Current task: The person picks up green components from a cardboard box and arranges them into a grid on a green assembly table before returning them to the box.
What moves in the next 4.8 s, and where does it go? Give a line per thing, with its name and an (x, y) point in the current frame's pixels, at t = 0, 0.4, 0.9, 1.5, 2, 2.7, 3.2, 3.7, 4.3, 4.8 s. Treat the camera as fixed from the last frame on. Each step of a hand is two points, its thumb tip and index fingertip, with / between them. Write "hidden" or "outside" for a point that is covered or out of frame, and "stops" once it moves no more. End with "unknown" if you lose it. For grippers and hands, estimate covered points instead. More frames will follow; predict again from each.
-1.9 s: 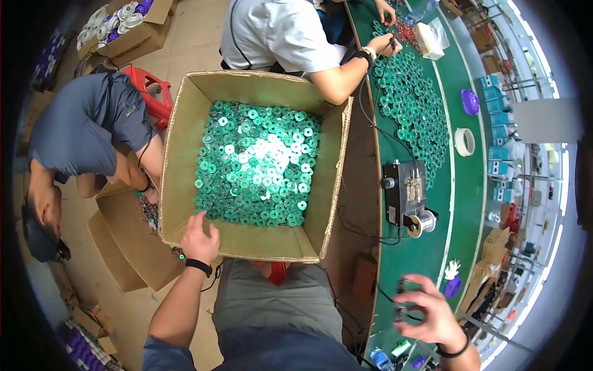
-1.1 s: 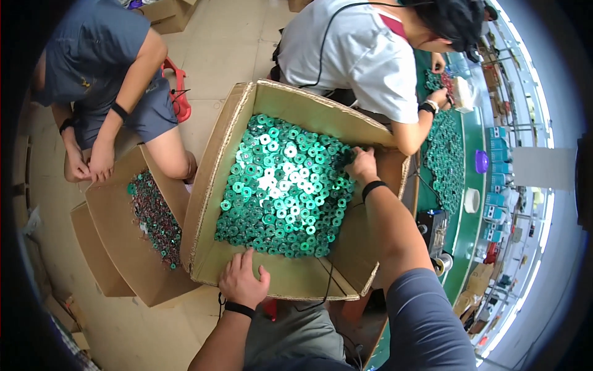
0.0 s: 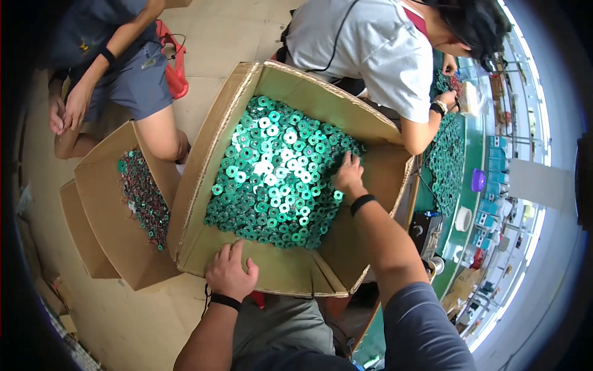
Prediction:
stack of green ring circuit boards: hidden hidden hidden (429, 225) (432, 237) (366, 219) (356, 148) (356, 151) (351, 150) (342, 152)
left hand: (250, 261)/(243, 241) (241, 258)/(234, 239) (225, 248)/(225, 229) (242, 243)/(231, 231) (258, 247)/(244, 235) (262, 264)/(257, 240) (279, 274)/(275, 250) (280, 276)/(276, 253) unknown
right hand: (338, 179)/(350, 152) (338, 252)/(344, 220) (431, 308)/(433, 297) (425, 229)/(433, 223) (429, 243)/(434, 236) (368, 230)/(376, 220) (352, 138)/(356, 143) (360, 145)/(362, 149) (353, 137)/(356, 137) (347, 142)/(353, 142)

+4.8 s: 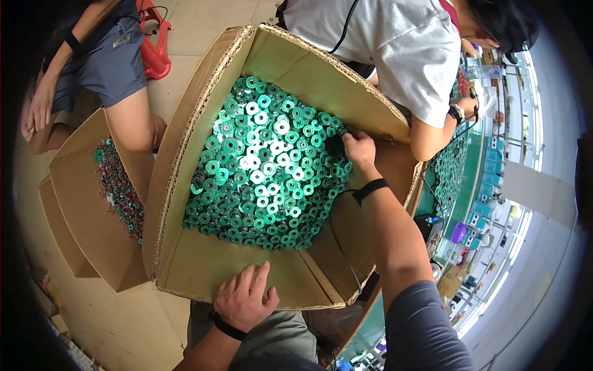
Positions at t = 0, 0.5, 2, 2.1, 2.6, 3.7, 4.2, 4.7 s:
stack of green ring circuit boards: (336, 145) (349, 144) hidden hidden hidden hidden hidden hidden
left hand: (268, 290)/(264, 264) (267, 290)/(264, 265) (233, 259)/(232, 241) (248, 248)/(247, 232) (318, 153)/(315, 142) (340, 156)/(344, 144) (341, 154)/(342, 148) (335, 155)/(343, 139)
right hand: (343, 134)/(349, 133) (351, 128)/(352, 130) (398, 319)/(399, 310) (415, 301)/(417, 296) (403, 265)/(409, 264) (393, 271)/(408, 269) stops

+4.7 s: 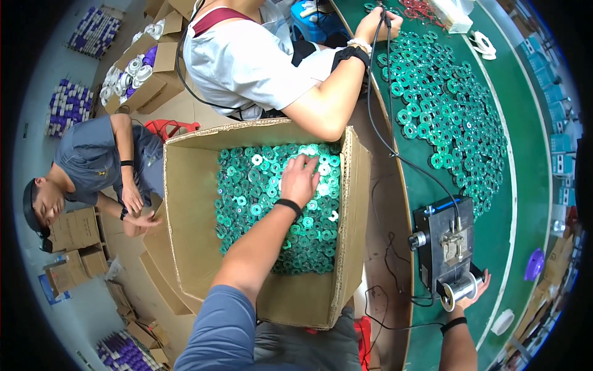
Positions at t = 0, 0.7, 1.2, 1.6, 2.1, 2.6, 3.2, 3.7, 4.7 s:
left hand: (317, 175)/(317, 158) (329, 176)/(326, 165) (325, 186)/(322, 176) (313, 178)/(307, 157) (318, 169)/(308, 149) (296, 155)/(289, 147) (272, 188)/(259, 175) (263, 312)/(254, 296) unknown
right hand: (464, 276)/(485, 270) (467, 280)/(487, 271) (465, 277)/(484, 268) (465, 276)/(485, 269) (478, 279)/(491, 274) (464, 276)/(479, 272) (462, 273)/(476, 268) (468, 269)/(482, 262) unknown

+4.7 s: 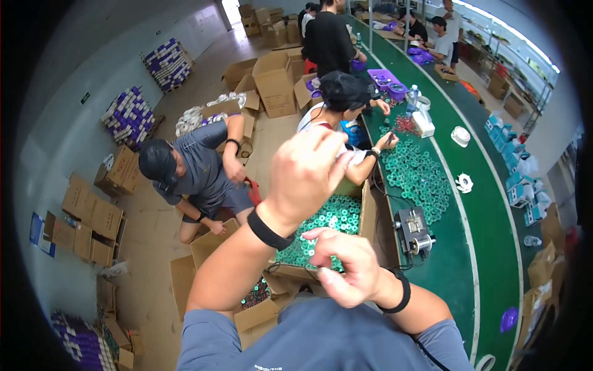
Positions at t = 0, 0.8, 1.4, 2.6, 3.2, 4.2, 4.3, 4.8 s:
stack of green ring circuit boards: hidden hidden hidden hidden (442, 205) (442, 214) (443, 216) (454, 246)
left hand: (346, 156)/(344, 139) (363, 201)/(367, 186) (308, 140)/(333, 130) (341, 271)/(342, 267) (342, 276)/(341, 271) (345, 277)/(344, 273) (344, 277)/(344, 273) (310, 270)/(309, 265)
right hand: (317, 270)/(314, 265) (276, 266)/(280, 271) (349, 270)/(335, 269) (446, 225)/(449, 213) (445, 220)/(442, 200) (443, 224)/(440, 209) (444, 225)/(441, 210) (456, 253)/(453, 237)

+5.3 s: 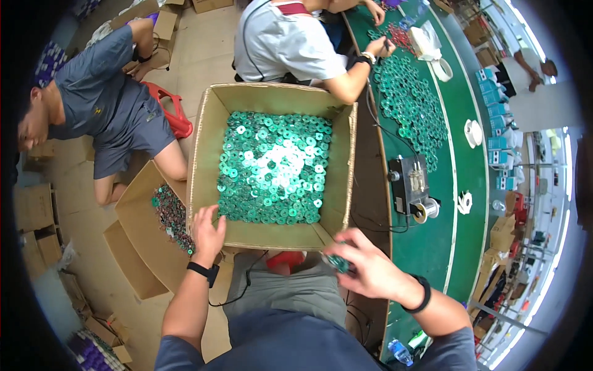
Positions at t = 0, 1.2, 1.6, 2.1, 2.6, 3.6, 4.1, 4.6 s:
stack of green ring circuit boards: (338, 262) (244, 140) (249, 136) (286, 134) (305, 177) hidden hidden hidden
left hand: (221, 218)/(216, 207) (233, 224)/(227, 213) (231, 225)/(225, 214) (229, 227)/(222, 215) (228, 227)/(221, 214) (210, 223)/(206, 211) (222, 218)/(217, 211) (219, 217)/(213, 212)
right hand: (343, 277)/(327, 252) (251, 146)/(241, 137) (255, 141)/(245, 133) (291, 144)/(285, 125) (304, 187)/(302, 170) (462, 217)/(464, 196) (416, 173)/(432, 156) (417, 179)/(431, 158)

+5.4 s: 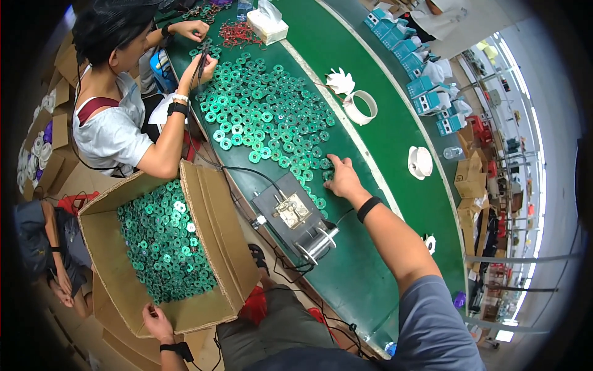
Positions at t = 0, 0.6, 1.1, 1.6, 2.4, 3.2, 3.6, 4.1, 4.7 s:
stack of green ring circuit boards: (328, 170) (323, 165) (365, 188) (234, 346) (213, 226) hidden hidden hidden hidden
small bunch of green ring circuit boards: hidden hidden hidden hidden hidden hidden (316, 205) (316, 199) (307, 195)
left hand: (154, 308)/(148, 305) (154, 310)/(149, 307) (159, 307)/(153, 303) (169, 306)/(161, 301) (174, 308)/(164, 301) (162, 310)/(154, 303) (148, 309)/(142, 305) stops
right hand: (322, 189)/(328, 154) (321, 174)/(322, 155) (362, 196)/(361, 184) (240, 357)/(228, 344) (212, 234)/(212, 221) (356, 247)/(355, 232) (329, 218)/(320, 198) (318, 212)/(306, 193) (312, 201)/(301, 189)

